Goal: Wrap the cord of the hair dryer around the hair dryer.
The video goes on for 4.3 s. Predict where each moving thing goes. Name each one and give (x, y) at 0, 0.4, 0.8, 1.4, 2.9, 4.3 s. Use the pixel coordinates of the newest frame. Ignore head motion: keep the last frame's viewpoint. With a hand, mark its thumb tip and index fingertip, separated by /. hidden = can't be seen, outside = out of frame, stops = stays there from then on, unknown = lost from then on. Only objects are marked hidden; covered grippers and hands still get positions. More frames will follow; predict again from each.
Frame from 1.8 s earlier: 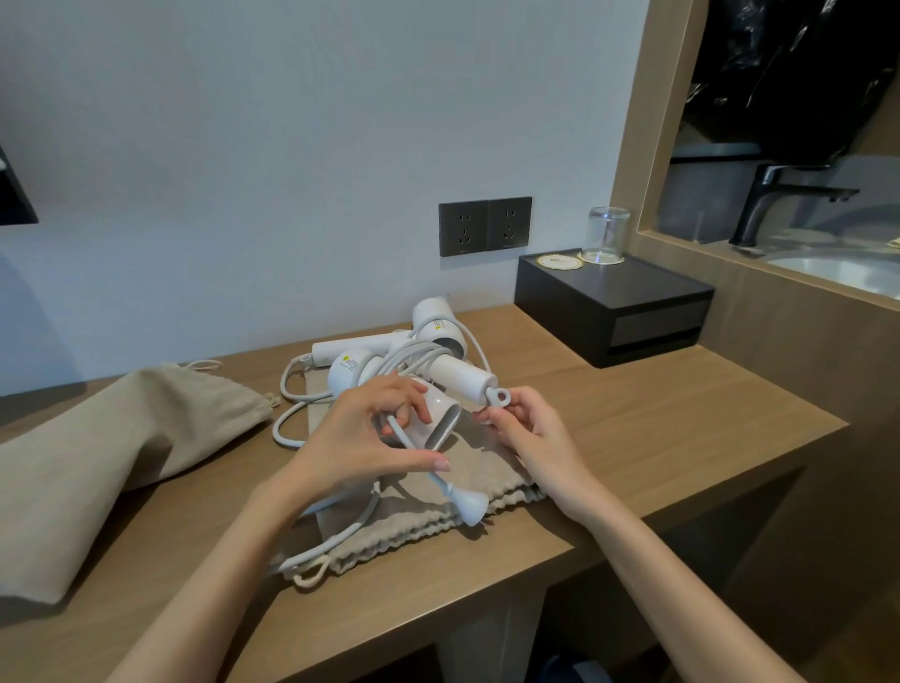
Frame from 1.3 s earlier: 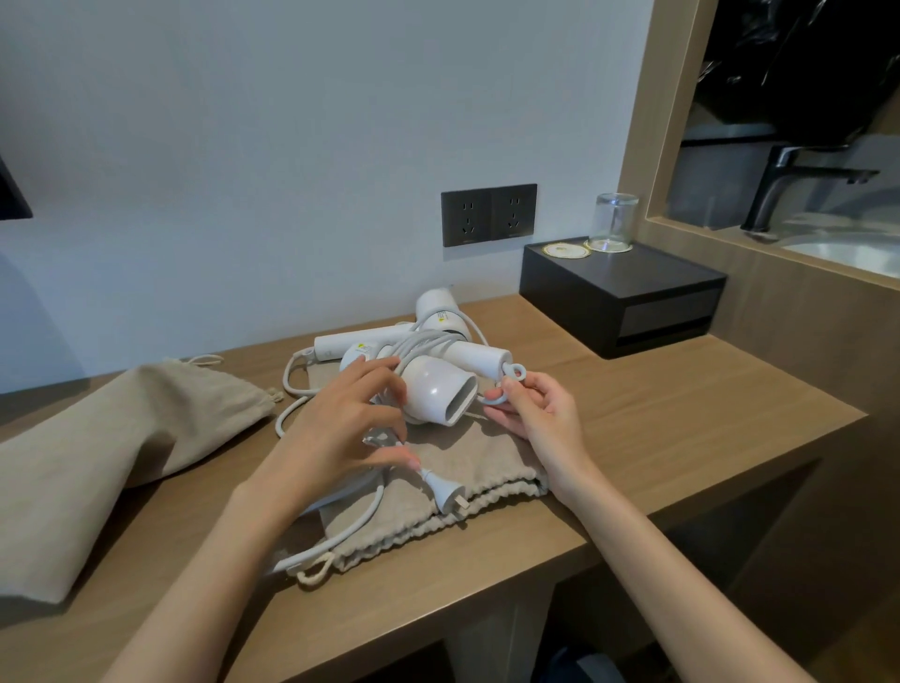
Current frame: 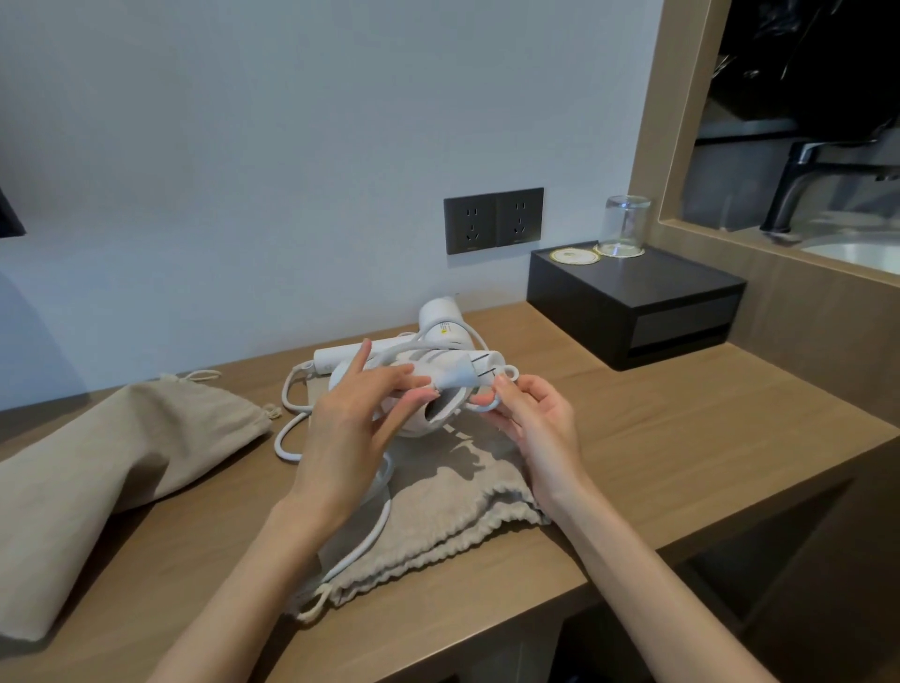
white hair dryer with tapered nozzle: (411, 372) (407, 372) (404, 378) (406, 382) (405, 360) (410, 352)
left hand: (428, 390)/(427, 392) (448, 407)/(453, 401) (461, 405)/(467, 398) (457, 431)/(462, 426) (443, 411)/(459, 407) (464, 381)/(445, 374)
right hand: (498, 378)/(487, 388) (500, 381)/(491, 385) (500, 378)/(493, 376) (506, 376)/(499, 378) (491, 382)/(489, 382) (470, 400)/(489, 377)

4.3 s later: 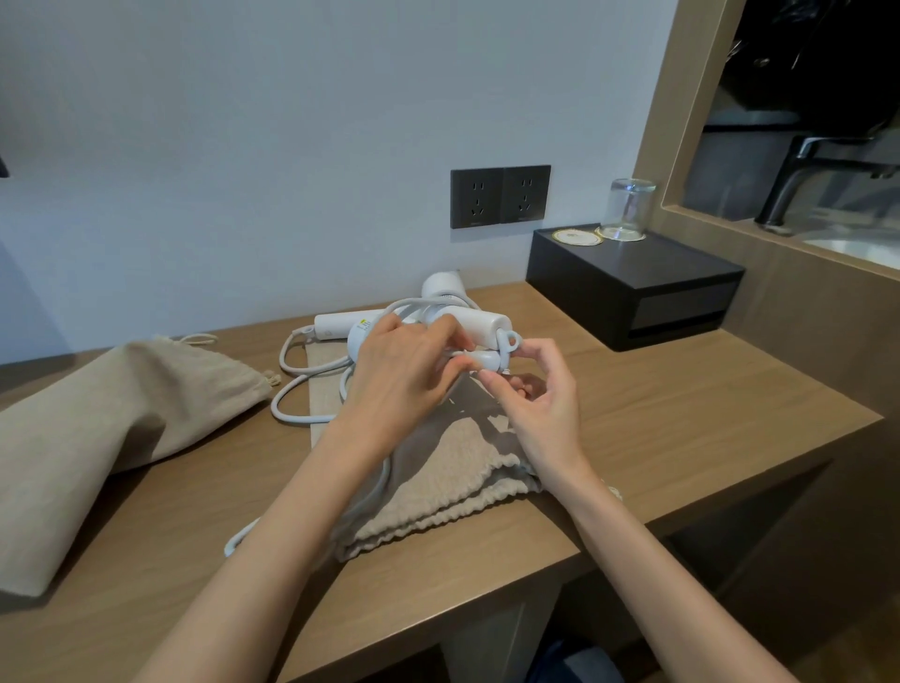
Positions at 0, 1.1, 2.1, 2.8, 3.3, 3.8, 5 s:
white hair dryer with tapered nozzle: (422, 321) (426, 329) (420, 336) (438, 345) (434, 349) (433, 356) (447, 350)
left hand: (477, 352)/(455, 345) (435, 255)/(433, 204) (401, 258)/(402, 252) (418, 262)/(420, 262) (413, 258)/(409, 245) (423, 258)/(421, 254) (402, 275)/(410, 248)
right hand: (480, 371)/(499, 349) (443, 251)/(445, 223) (413, 256)/(429, 280) (433, 256)/(452, 276) (426, 268)/(434, 269) (431, 278)/(451, 252) (508, 179)/(491, 185)

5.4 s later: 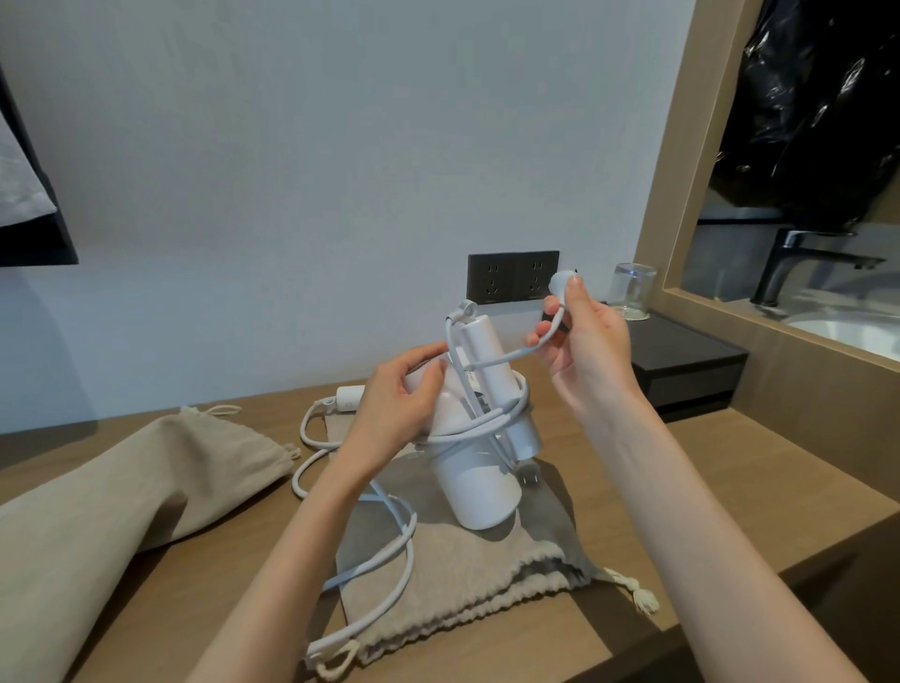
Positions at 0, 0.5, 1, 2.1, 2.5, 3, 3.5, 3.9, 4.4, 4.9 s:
white hair dryer with tapered nozzle: (471, 432) (466, 431) (463, 435) (480, 432) (472, 434) (464, 432) (456, 428) (480, 418) (614, 452) (667, 474)
left hand: (440, 360)/(450, 340) (435, 359)/(446, 346) (435, 362)/(451, 348) (483, 369)/(466, 332) (459, 364)/(454, 344) (455, 370)/(446, 346) (435, 362)/(428, 347) (439, 351)/(435, 342) (586, 408)/(579, 401) (649, 426)/(634, 422)
right hand: (568, 279)/(547, 286) (506, 372)/(513, 360) (500, 408)/(525, 384) (592, 302)/(635, 268) (614, 319)/(633, 258) (536, 358)/(526, 336) (479, 401)/(482, 395) (492, 395)/(512, 380) (632, 419)/(655, 414) (689, 432)/(700, 435)

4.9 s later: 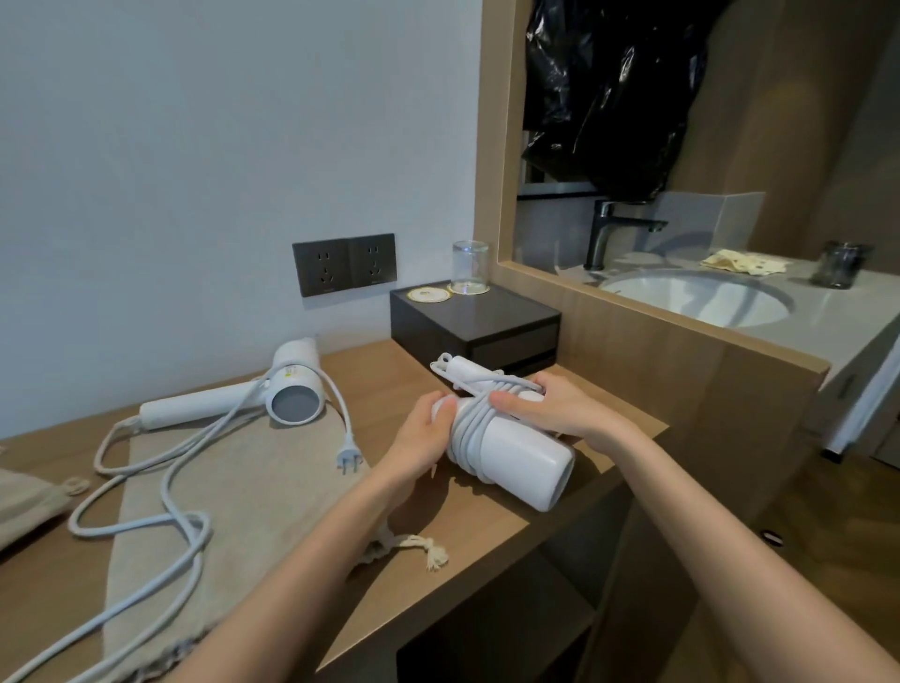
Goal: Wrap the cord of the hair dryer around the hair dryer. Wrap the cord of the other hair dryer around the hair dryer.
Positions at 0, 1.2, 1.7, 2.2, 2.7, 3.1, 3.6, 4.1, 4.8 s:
white hair dryer with tapered nozzle: (495, 434) (505, 413) (544, 393) (555, 388) (565, 384) stops
white hair dryer with cylindrical barrel: (278, 386) (278, 386) (278, 386) (278, 386) (278, 386) (278, 386) (268, 378) (262, 381) (108, 310)
left hand: (455, 393)/(452, 392) (471, 424)/(483, 355) (547, 407)/(534, 349) (551, 400)/(537, 350) (404, 391)/(405, 351) (203, 425)/(204, 392) (197, 434)/(196, 404) (180, 420)/(181, 385) (97, 385)/(71, 353)
right hand: (486, 393)/(507, 394) (525, 441)/(526, 369) (586, 409)/(575, 361) (601, 403)/(593, 358) (496, 393)/(484, 359) (318, 418)/(304, 385) (258, 391)/(280, 354) (261, 392)/(285, 346) (252, 346)/(248, 348)

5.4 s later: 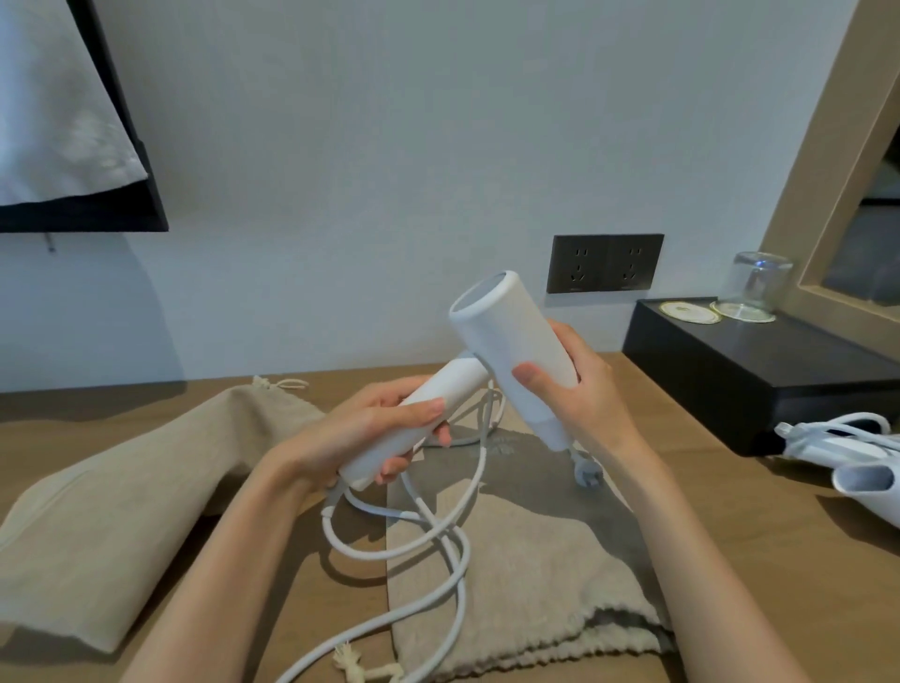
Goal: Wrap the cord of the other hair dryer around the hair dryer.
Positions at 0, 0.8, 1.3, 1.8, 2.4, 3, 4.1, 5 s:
white hair dryer with cylindrical barrel: (492, 355) (504, 354) (497, 361) (494, 365) (503, 376) (487, 419) (439, 364) (486, 450)
left hand: (446, 409)/(464, 397) (457, 363)/(468, 351) (449, 368)/(462, 361) (458, 366)/(475, 382) (434, 344)/(443, 324) (431, 351)/(432, 362) (452, 367)/(369, 300) (473, 440)/(498, 328)
right hand: (510, 364)/(527, 321) (528, 342)/(531, 349) (524, 346)/(528, 350) (510, 350)/(519, 343) (523, 334)/(492, 354) (476, 430)/(438, 505) (530, 341)/(508, 347) (543, 325)/(577, 369)

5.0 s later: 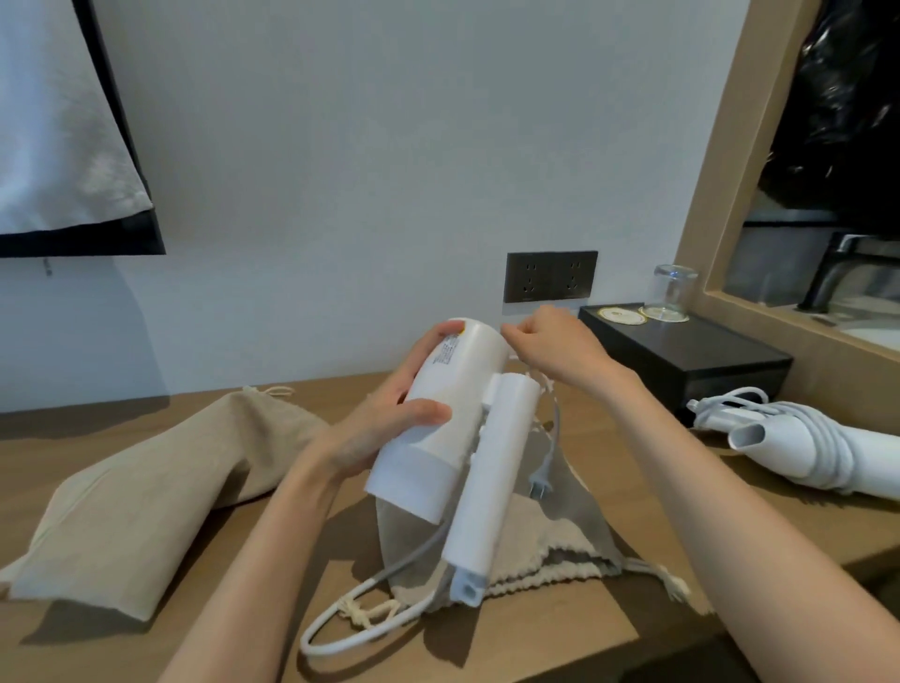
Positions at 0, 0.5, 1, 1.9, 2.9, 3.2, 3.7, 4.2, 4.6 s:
white hair dryer with cylindrical barrel: (461, 430) (427, 372) (380, 331) (455, 341) (428, 362) (444, 373) (412, 338) (409, 334) (430, 322)
left hand: (454, 413)/(468, 328) (447, 370)/(426, 296) (385, 317)/(299, 277) (422, 339)/(384, 292) (414, 347)/(380, 334) (420, 357)/(396, 333) (379, 329)/(347, 317) (382, 324)/(343, 308) (386, 307)/(369, 306)
right hand: (502, 327)/(530, 359) (488, 300)/(471, 288) (440, 383)/(425, 327) (493, 406)/(482, 327) (528, 339)/(526, 306) (539, 323)/(540, 315) (533, 351)/(517, 347) (427, 400)/(421, 415) (442, 424)/(417, 430)

